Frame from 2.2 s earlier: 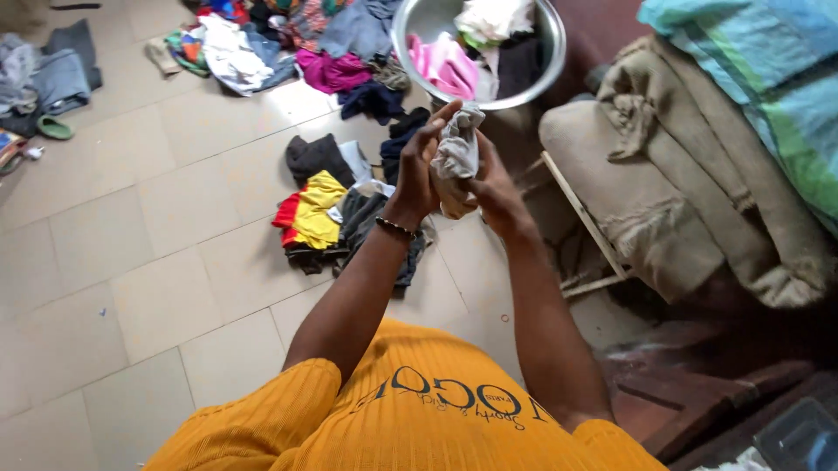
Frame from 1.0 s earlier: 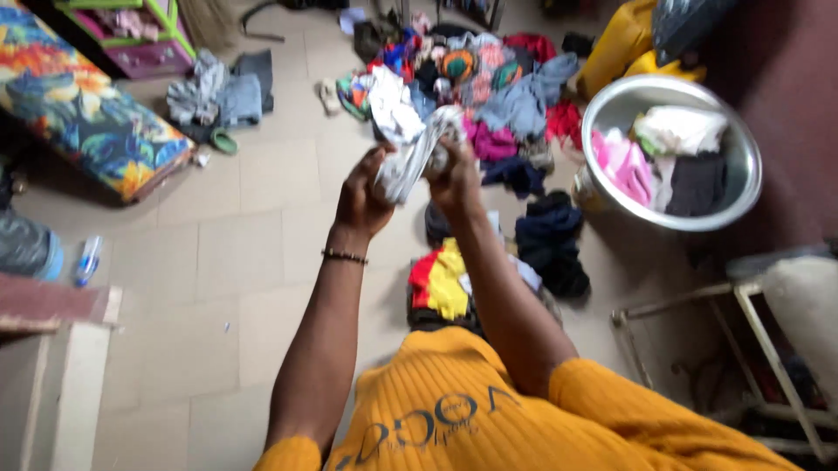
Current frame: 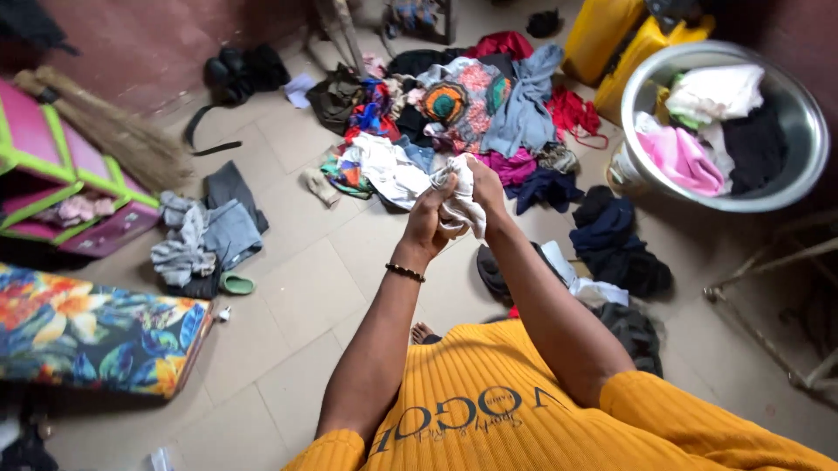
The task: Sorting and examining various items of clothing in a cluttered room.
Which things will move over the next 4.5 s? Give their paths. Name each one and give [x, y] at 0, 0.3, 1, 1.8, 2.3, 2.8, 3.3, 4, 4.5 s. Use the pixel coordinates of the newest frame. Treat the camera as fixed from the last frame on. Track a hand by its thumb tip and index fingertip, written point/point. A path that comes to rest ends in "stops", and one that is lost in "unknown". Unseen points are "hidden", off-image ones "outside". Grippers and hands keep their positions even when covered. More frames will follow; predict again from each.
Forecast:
small white garment: [458, 194] [461, 132] [514, 9] outside [563, 52] [546, 66] [549, 11] [563, 5] outside
light blue jeans: [524, 107] [524, 107] [524, 107] [524, 107] [524, 107] [529, 54] [552, 6] outside outside
left hand: [447, 178]/[460, 179] [438, 106]/[456, 100] outside outside [533, 26]/[532, 34] [527, 61]/[526, 63] [533, 17]/[539, 29] outside outside
right hand: [468, 158]/[457, 168] [476, 107]/[457, 110] outside outside [571, 46]/[570, 41] [548, 58]/[547, 61] [533, 18]/[540, 13] outside outside

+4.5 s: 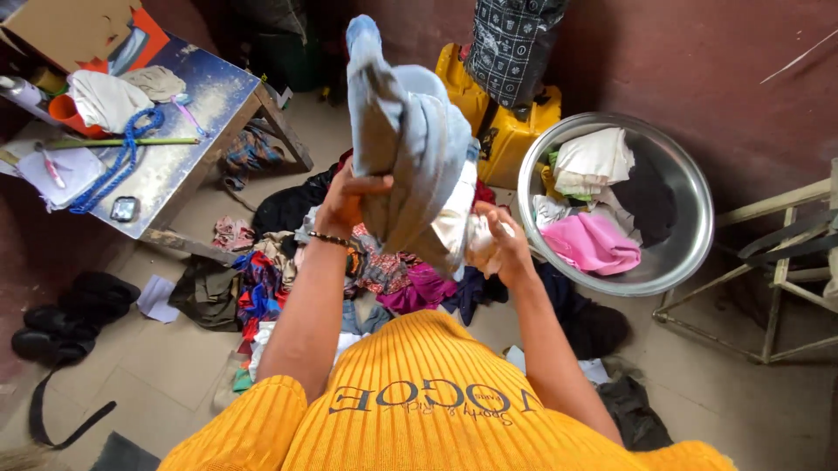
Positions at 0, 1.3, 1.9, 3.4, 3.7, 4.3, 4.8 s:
small white garment: [479, 242] [422, 228] [494, 233] [323, 223] [339, 238] [491, 234] [434, 268]
light blue jeans: [406, 157] [373, 265] [414, 267] [262, 199] [284, 230] [382, 264] [370, 260]
left hand: [383, 185]/[392, 157] [315, 249]/[316, 205] [349, 176]/[369, 165] [246, 170]/[248, 159] [264, 203]/[297, 165] [395, 210]/[378, 170] [332, 278]/[312, 199]
right hand: [489, 210]/[480, 207] [410, 169]/[421, 150] [535, 195]/[561, 150] [301, 176]/[309, 168] [319, 201]/[325, 184] [503, 228]/[516, 192] [403, 228]/[404, 206]

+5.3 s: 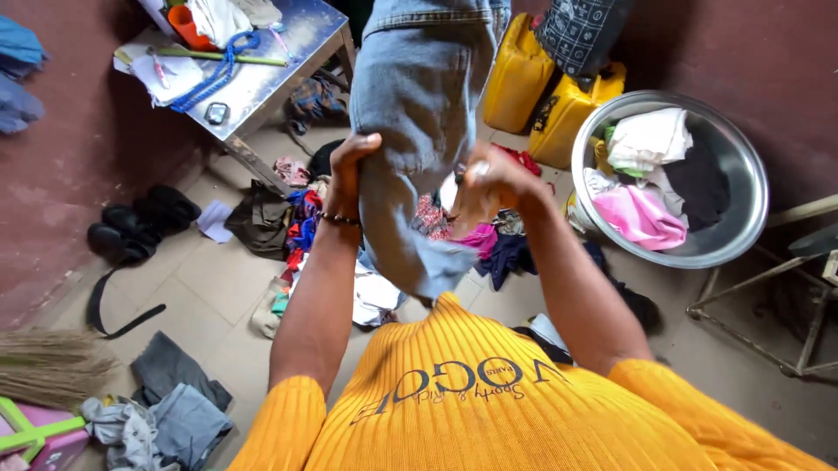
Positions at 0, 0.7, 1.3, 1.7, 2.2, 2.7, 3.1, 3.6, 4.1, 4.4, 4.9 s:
small white garment: [471, 190] [494, 218] [519, 217] [484, 242] [492, 234] [509, 194] [510, 189] [530, 191] [465, 190] [428, 214] [491, 230]
light blue jeans: [416, 137] [435, 175] [454, 180] [411, 200] [449, 174] [434, 176] [450, 187] [476, 165] [406, 150] [377, 127] [418, 202]
left hand: [373, 135]/[394, 124] [338, 115]/[395, 154] [402, 167]/[417, 155] [344, 164]/[379, 158] [399, 154]/[410, 156] [382, 135]/[381, 144] [418, 175]/[412, 143] [453, 128]/[445, 107] [367, 128]/[336, 106] [374, 202]/[392, 207] [410, 182]/[437, 174]
right hand: [465, 187]/[457, 165] [499, 170]/[495, 160] [528, 187]/[524, 152] [487, 201]/[478, 172] [473, 174]/[479, 140] [488, 151]/[496, 137] [493, 167]/[495, 124] [522, 151]/[564, 90] [421, 117]/[431, 94] [369, 141]/[378, 125] [475, 187]/[487, 175]

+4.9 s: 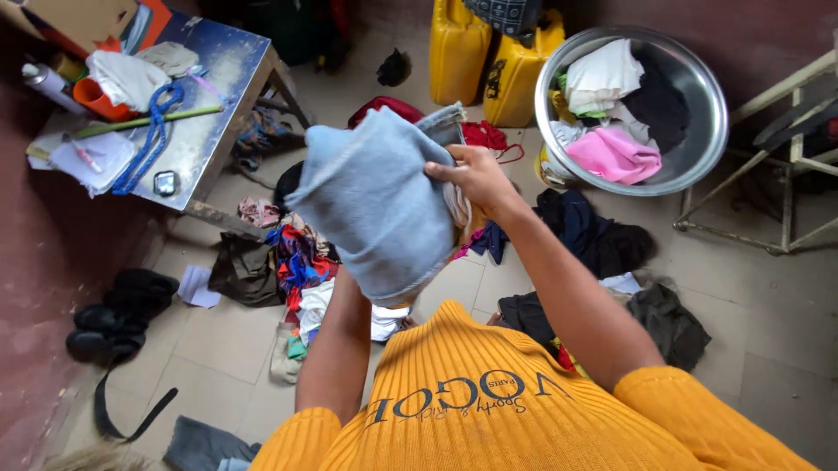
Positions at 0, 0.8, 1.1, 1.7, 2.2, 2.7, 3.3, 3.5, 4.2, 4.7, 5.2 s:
small white garment: [457, 209] [617, 209] [623, 191] [605, 171] [700, 100] [674, 49] outside outside outside outside outside
light blue jeans: [380, 203] [520, 175] [521, 139] [557, 149] [653, 64] [592, 106] stops
black patterned plastic bag: [505, 16] [505, 16] [505, 16] [505, 16] [505, 16] [505, 16] [505, 16] [505, 16] outside outside [481, 36]
left hand: [365, 185]/[391, 170] [501, 147]/[528, 155] [537, 132]/[526, 125] [559, 115]/[561, 121] [644, 47]/[640, 36] [636, 37]/[640, 55] outside outside outside outside outside
right hand: [429, 173]/[437, 157] [618, 159]/[598, 165] [623, 145]/[608, 139] [649, 135]/[651, 142] [735, 74]/[752, 72] [691, 11]/[682, 12] outside outside outside outside outside

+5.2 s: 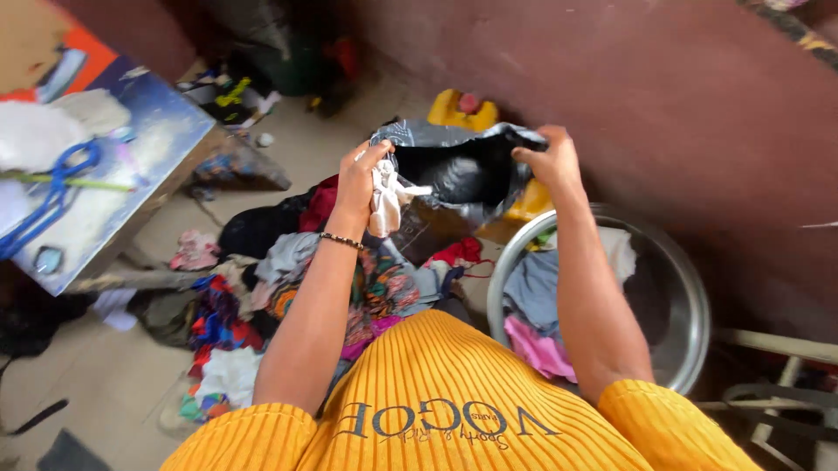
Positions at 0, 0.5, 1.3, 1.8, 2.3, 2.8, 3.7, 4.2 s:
small white garment: [388, 196] [266, 286] [291, 307] [280, 322] [175, 386] outside outside [30, 267]
black patterned plastic bag: [452, 177] [321, 241] [295, 255] [290, 240] [278, 303] [179, 272] [80, 262] [130, 141]
left hand: [384, 141]/[391, 149] [273, 235]/[283, 242] [287, 271]/[302, 272] [266, 259]/[279, 276] [219, 355]/[208, 334] outside outside outside
right hand: [516, 151]/[525, 143] [296, 215]/[299, 214] [249, 284]/[248, 272] [267, 314]/[266, 303] [269, 331]/[254, 273] [154, 313]/[146, 309] [24, 258]/[5, 253] [37, 78]/[32, 77]

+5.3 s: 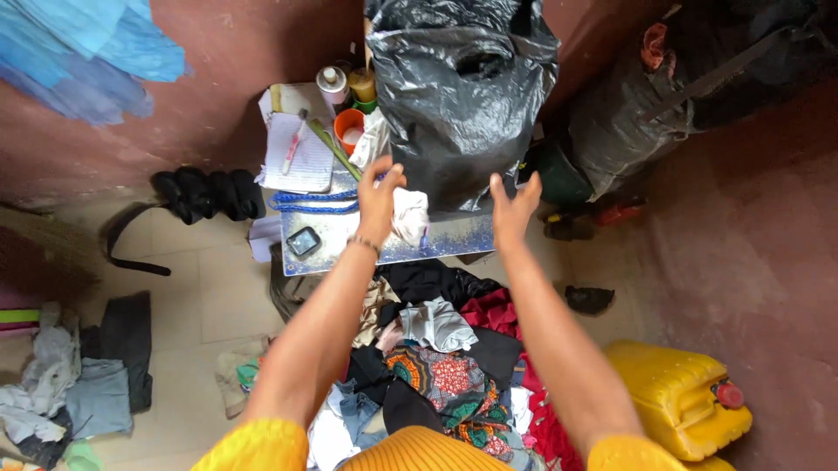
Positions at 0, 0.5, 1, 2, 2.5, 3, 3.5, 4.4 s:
small white garment: [409, 216] [410, 275] [354, 410] outside outside outside outside outside
left hand: [397, 177]/[394, 171] [360, 261]/[358, 244] [274, 401]/[275, 367] outside outside outside outside outside
right hand: [488, 188]/[515, 184] [472, 264]/[453, 251] [440, 439]/[440, 406] outside outside outside outside outside

